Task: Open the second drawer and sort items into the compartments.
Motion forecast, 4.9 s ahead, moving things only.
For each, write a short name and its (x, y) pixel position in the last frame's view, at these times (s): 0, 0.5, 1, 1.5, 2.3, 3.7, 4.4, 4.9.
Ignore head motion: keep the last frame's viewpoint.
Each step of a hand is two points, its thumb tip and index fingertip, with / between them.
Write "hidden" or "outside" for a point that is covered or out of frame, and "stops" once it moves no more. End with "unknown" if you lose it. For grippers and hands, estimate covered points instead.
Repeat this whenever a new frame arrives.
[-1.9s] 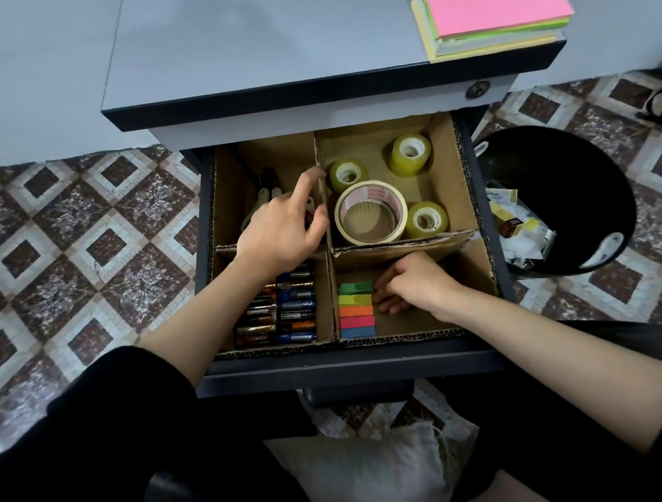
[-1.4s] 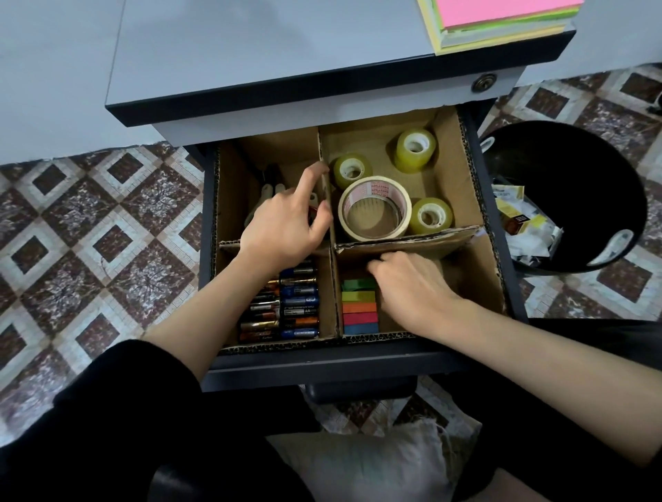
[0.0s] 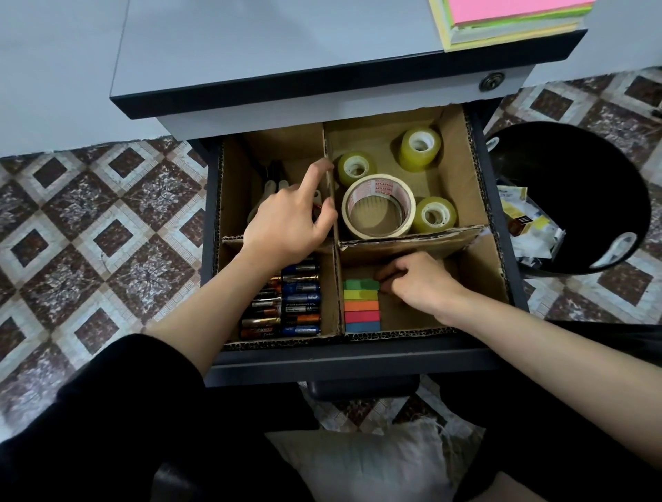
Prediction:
right hand: (390, 279)/(375, 270) (390, 278)/(377, 274) (357, 299)/(343, 271) (357, 302)/(343, 274) (381, 300)/(361, 273) (391, 289)/(381, 290) (394, 297)/(383, 304) (402, 265)/(391, 269)

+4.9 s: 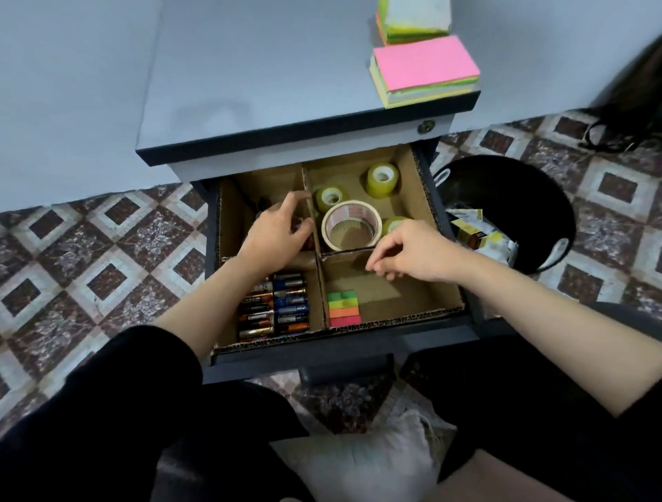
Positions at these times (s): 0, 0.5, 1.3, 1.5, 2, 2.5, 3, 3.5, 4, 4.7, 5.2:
large pink sticky note pad: (425, 62) (425, 62) (438, 62) (432, 56) (350, 56) (339, 62) (395, 139) (408, 290) (413, 294) (395, 309) hidden
large green sticky note pad: (431, 87) (431, 87) (431, 87) (431, 87) (422, 69) (421, 68) outside (420, 148) (419, 153) (384, 283) (389, 299)
left hand: (312, 218)/(311, 192) (346, 108)/(346, 110) (431, 98)/(418, 23) (427, 89)/(410, 17) (351, 94)/(321, 31) (341, 101)/(311, 41) (391, 182)/(398, 137) (403, 312)/(407, 285) (415, 294)/(411, 288) (333, 217)/(332, 209) (332, 227)/(327, 215)
right hand: (373, 268)/(364, 272) (433, 144)/(431, 143) (499, 143)/(496, 142) (495, 129)/(496, 126) (433, 92)/(432, 27) (429, 100)/(437, 25) (453, 35)/(459, 4) (416, 165)/(416, 145) (420, 168)/(416, 154) (388, 305)/(363, 266) (416, 305)/(376, 267)

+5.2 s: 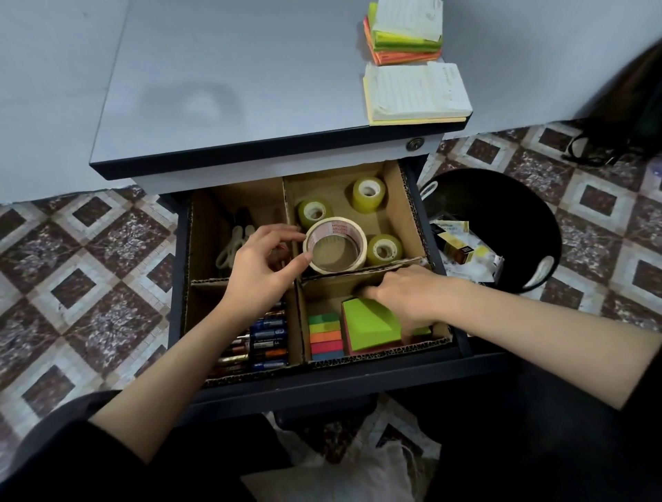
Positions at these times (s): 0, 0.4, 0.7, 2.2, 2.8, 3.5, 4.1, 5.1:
large green sticky note pad: (372, 324) (378, 326) (378, 325) (404, 327) (404, 327) (404, 327) (404, 327) hidden
large white lined notepad: (417, 91) (417, 91) (417, 91) (430, 71) (317, 77) (354, 295) (385, 318) (387, 335)
large yellow sticky note pad: (418, 121) (418, 121) (418, 121) (418, 121) (404, 95) (397, 132) (397, 223) (389, 290)
left hand: (312, 252)/(308, 238) (310, 255)/(311, 239) (309, 255)/(310, 241) (415, 119)/(410, 35) (320, 135)/(297, 48) (355, 324)/(366, 261) (380, 333)/(382, 305) (295, 259)/(299, 243)
right hand: (400, 332)/(360, 289) (401, 297)/(384, 297) (401, 298)/(397, 307) (505, 167)/(513, 169) (414, 122)/(418, 58) (401, 168)/(427, 114) (400, 255)/(412, 204) (401, 316)/(366, 263)

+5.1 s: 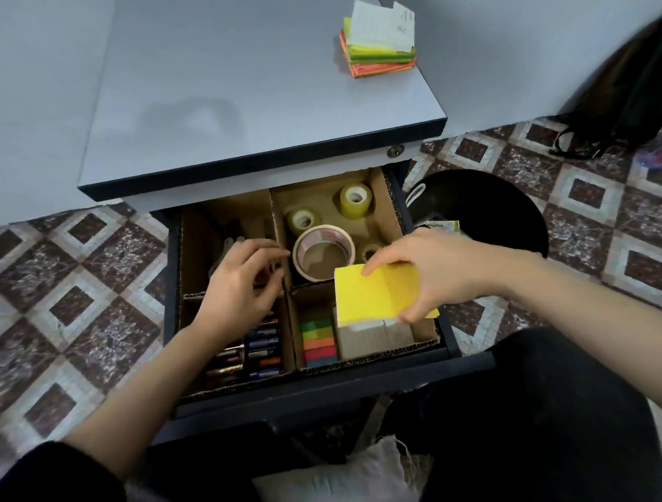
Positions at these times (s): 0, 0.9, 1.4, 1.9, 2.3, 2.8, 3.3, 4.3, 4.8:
large yellow sticky note pad: (379, 293) (373, 328) (370, 327) (365, 327) (364, 324) (375, 318) stops
small white lined notepad: (382, 27) (382, 27) (382, 27) (382, 27) (382, 27) (382, 27) (381, 24) (377, 28) (312, 66)
small yellow-green sticky note stack: (379, 54) (379, 54) (379, 54) (379, 54) (379, 54) (379, 54) (379, 54) (379, 54) (376, 41)
left hand: (283, 269)/(286, 252) (307, 271)/(296, 236) (308, 272)/(297, 237) (307, 272)/(298, 241) (305, 264)/(300, 243) (314, 182)/(318, 185) (380, 50)/outside (384, 55)/outside (321, 95)/(307, 33)
right hand: (387, 320)/(351, 269) (381, 297)/(320, 290) (386, 305)/(365, 303) (367, 314)/(327, 315) (379, 319)/(338, 307) (381, 236)/(376, 230) (447, 153)/(442, 147) (447, 161)/(444, 157) (390, 57)/outside

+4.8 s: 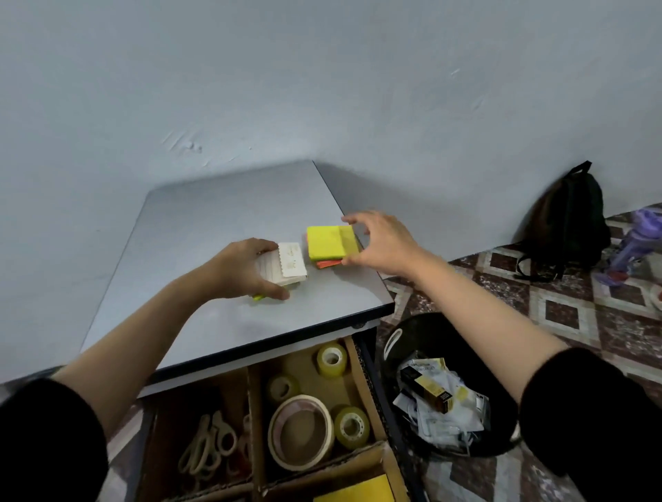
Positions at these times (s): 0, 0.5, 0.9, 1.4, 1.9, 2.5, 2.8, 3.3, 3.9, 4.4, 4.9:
small white lined notepad: (281, 265) (247, 302) (248, 307) (255, 315) (245, 421) outside outside outside outside outside hidden
small yellow-green sticky note stack: (331, 242) (327, 241) (331, 240) (331, 233) (323, 289) (341, 388) (349, 385) (348, 384) (373, 438) (362, 498) outside
left hand: (288, 291)/(278, 242) (267, 337)/(253, 274) (261, 330)/(248, 292) (260, 345)/(255, 290) (273, 449)/(278, 350) outside/(354, 485) outside/(364, 477) outside/(369, 459) outside outside outside
right hand: (341, 259)/(343, 219) (331, 266)/(327, 220) (332, 268)/(332, 227) (331, 261)/(339, 219) (308, 338)/(312, 268) (329, 440)/(328, 380) (339, 432)/(339, 375) (340, 435)/(342, 375) outside/(345, 444) outside/(325, 501) (384, 489)/(360, 483)

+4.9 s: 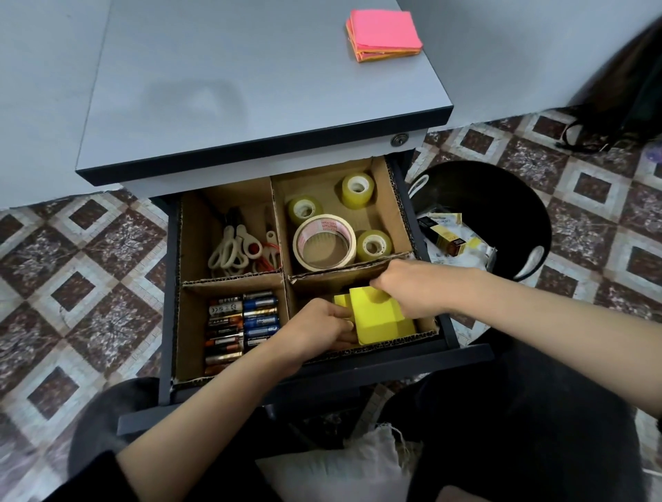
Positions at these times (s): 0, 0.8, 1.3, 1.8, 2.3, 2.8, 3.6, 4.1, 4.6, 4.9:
small pink-orange sticky note stack: (384, 31) (384, 31) (384, 31) (388, 26) (388, 36) (390, 34) (333, 26) (297, 73) (297, 88) (308, 121)
small pink-orange sticky note stack: (388, 55) (388, 55) (388, 55) hidden hidden hidden (394, 16) (379, 33) (364, 47) (378, 23)
left hand: (347, 326)/(363, 320) (346, 304)/(355, 318) (337, 118)/(342, 122) (375, 31)/outside (405, 46)/outside (402, 52)/outside (357, 42)/outside (314, 89)/(300, 24) (320, 99)/(304, 42) (339, 131)/(328, 90)
right hand: (403, 292)/(379, 289) (394, 259)/(386, 273) (428, 133)/(408, 139) (458, 72)/(444, 73) (458, 100)/(450, 100) (454, 105)/(444, 105) (407, 49)/(400, 28) (377, 65)/(377, 6) (346, 67)/(377, 27) (368, 39)/(373, 37)

